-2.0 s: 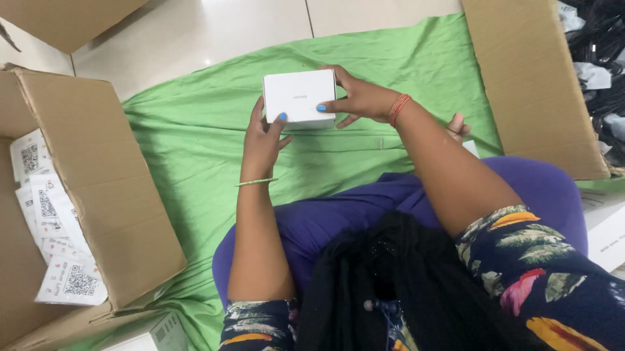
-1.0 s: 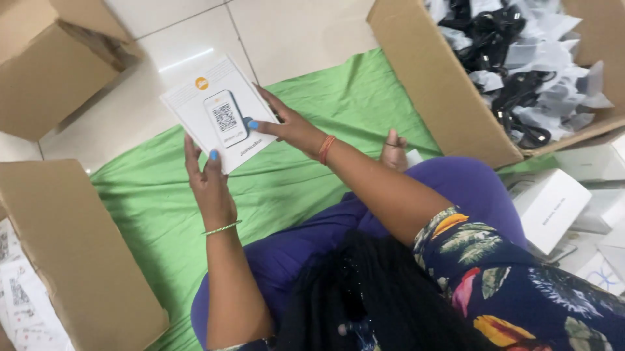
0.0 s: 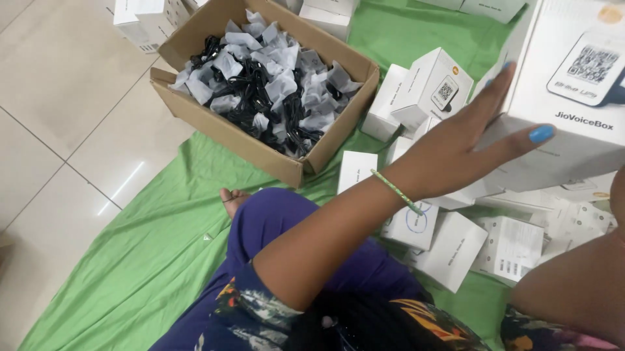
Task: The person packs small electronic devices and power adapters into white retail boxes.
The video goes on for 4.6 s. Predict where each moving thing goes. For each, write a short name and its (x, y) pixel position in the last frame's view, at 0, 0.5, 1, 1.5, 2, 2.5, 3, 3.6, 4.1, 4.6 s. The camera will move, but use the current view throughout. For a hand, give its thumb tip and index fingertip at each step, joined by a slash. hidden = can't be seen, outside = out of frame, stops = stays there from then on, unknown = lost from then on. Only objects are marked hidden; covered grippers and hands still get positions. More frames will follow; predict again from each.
white JioVoiceBox retail box: outside outside outside outside outside outside (179, 221) (187, 231) (181, 230) (181, 229)
left hand: (542, 139)/(505, 63) (323, 115)/(314, 75) outside outside outside outside (97, 290)/(98, 284) (137, 268)/(146, 275) (112, 291)/(131, 268) (159, 261)/(117, 258)
right hand: (583, 97)/(590, 64) (355, 100)/(362, 69) outside outside outside outside (129, 219)/(130, 222) (177, 251)/(136, 248) (150, 252)/(130, 245) (130, 231)/(130, 226)

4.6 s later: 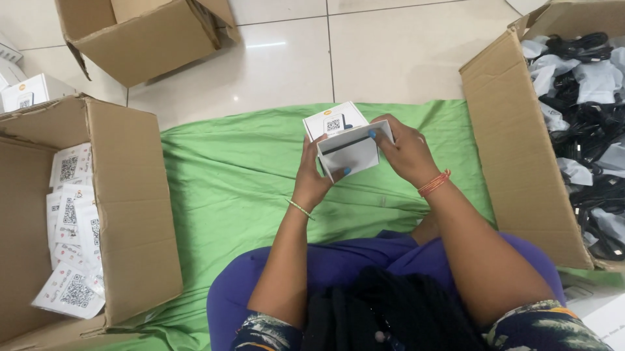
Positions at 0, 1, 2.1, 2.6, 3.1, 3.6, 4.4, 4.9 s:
white JioVoiceBox retail box: (342, 141) (343, 143) (338, 137) (336, 137) (336, 132) (336, 133) (352, 150) (352, 150)
left hand: (344, 171)/(323, 134) (316, 141)/(318, 144) (335, 164)/(316, 128) (334, 158)/(305, 129) (328, 156)/(304, 128) (327, 149)/(303, 124) (420, 123)/(422, 105) (613, 101)/(608, 65)
right hand: (373, 134)/(374, 127) (361, 194)/(342, 174) (326, 155)/(321, 133) (318, 151)/(316, 134) (318, 150)/(315, 128) (348, 162)/(337, 150) (436, 110)/(441, 98) (618, 94)/(602, 99)

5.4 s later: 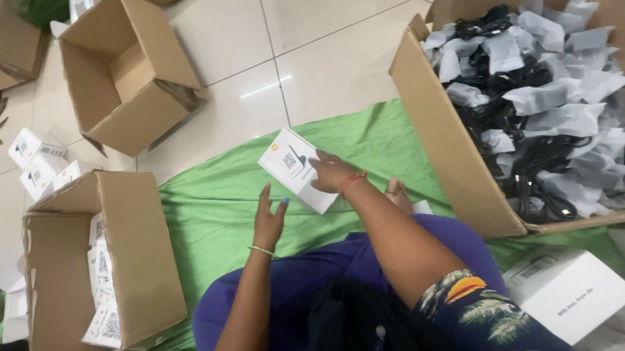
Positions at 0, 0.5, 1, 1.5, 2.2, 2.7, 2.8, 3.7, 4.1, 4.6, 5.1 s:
white JioVoiceBox retail box: (298, 169) (286, 170) (280, 183) (278, 179) (279, 178) (281, 178) (283, 177) (290, 180) (297, 183) (285, 182) (320, 134)
left hand: (286, 202)/(269, 185) (266, 192)/(263, 185) (256, 196)/(255, 186) (256, 191)/(258, 188) (258, 190)/(257, 186) (261, 191)/(258, 186) (262, 191)/(260, 186) (282, 206)/(273, 192) (272, 197)/(277, 198) (273, 202)/(260, 190) (307, 181)/(288, 150)
right hand: (316, 185)/(310, 155) (306, 187)/(302, 155) (294, 177)/(294, 158) (290, 164)/(296, 157) (294, 178)/(299, 157) (295, 177)/(301, 156) (297, 176)/(302, 156) (301, 194)/(309, 151) (320, 209)/(306, 182) (299, 203)/(311, 182) (354, 161)/(378, 112)

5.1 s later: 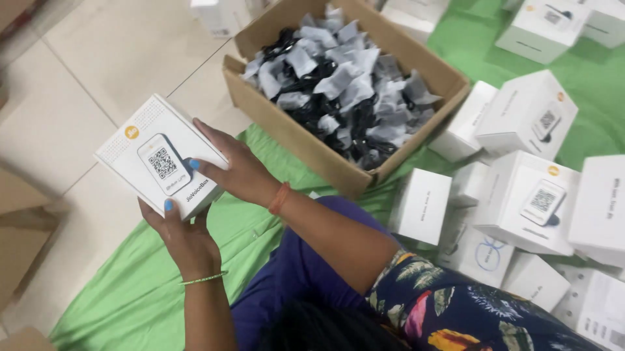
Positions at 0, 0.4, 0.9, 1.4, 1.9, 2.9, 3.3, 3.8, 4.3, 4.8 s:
white JioVoiceBox retail box: (162, 161) (517, 87) hidden hidden hidden hidden hidden hidden hidden hidden
white JioVoiceBox retail box: hidden hidden hidden outside outside outside outside (130, 258) (145, 274) (154, 270)
left hand: (169, 204)/(142, 190) (471, 111)/(445, 88) (411, 106)/(413, 86) (163, 263)/(152, 245) outside outside outside (186, 282)/(134, 266) (213, 281)/(177, 260) (210, 281)/(179, 257)
right hand: (198, 166)/(195, 120) (512, 110)/(572, 72) (438, 112)/(455, 94) (200, 317)/(176, 294) outside outside outside (188, 237)/(195, 233) (202, 254)/(207, 258) (210, 232)/(214, 232)

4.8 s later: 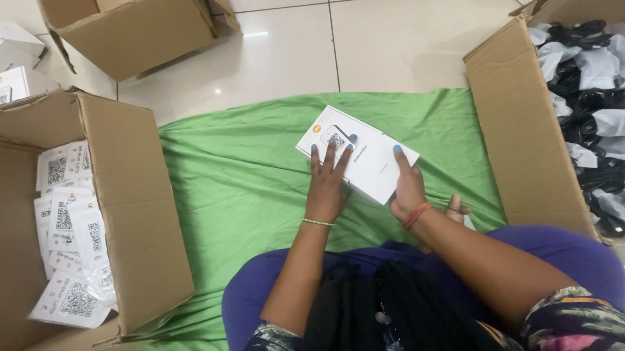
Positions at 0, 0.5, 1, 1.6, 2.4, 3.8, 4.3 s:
white JioVoiceBox retail box: (347, 151) (345, 143) (350, 142) (344, 143) (341, 142) (342, 144) (360, 145)
wrapped power adapter with black cable: hidden hidden hidden hidden hidden (406, 160) (408, 120)
left hand: (348, 191)/(349, 149) (334, 169)/(336, 150) (343, 166)/(347, 142) (344, 170)/(337, 141) (338, 167)/(335, 144) (323, 182)/(341, 150) (396, 126)/(386, 98)
right hand: (397, 150)/(386, 149) (362, 176)/(351, 157) (365, 192)/(352, 176) (367, 195)/(350, 174) (327, 158)/(320, 136) (405, 170)/(406, 153) (411, 128)/(409, 116)

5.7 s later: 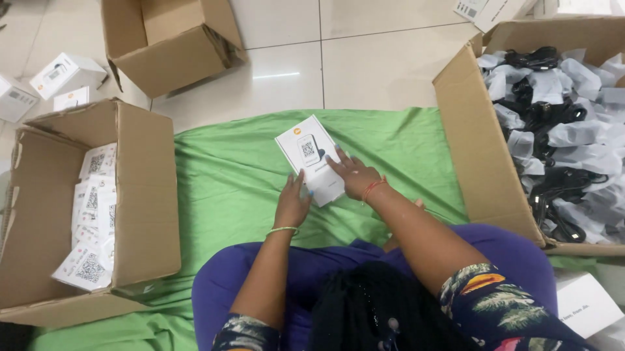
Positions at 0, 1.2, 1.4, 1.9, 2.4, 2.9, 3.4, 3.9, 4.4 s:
white JioVoiceBox retail box: (312, 158) (309, 166) (312, 167) (309, 168) (311, 171) (295, 149) (379, 100) outside outside
left hand: (309, 191)/(298, 166) (282, 171)/(283, 163) (282, 177)/(280, 160) (290, 175)/(283, 162) (301, 185)/(285, 175) (286, 173)/(273, 156) (364, 139)/(342, 107) outside outside
right hand: (344, 181)/(325, 157) (331, 161)/(332, 142) (333, 177)/(329, 148) (323, 178)/(328, 133) (328, 180)/(337, 153) (316, 166)/(326, 132) (414, 126)/(431, 88) outside outside

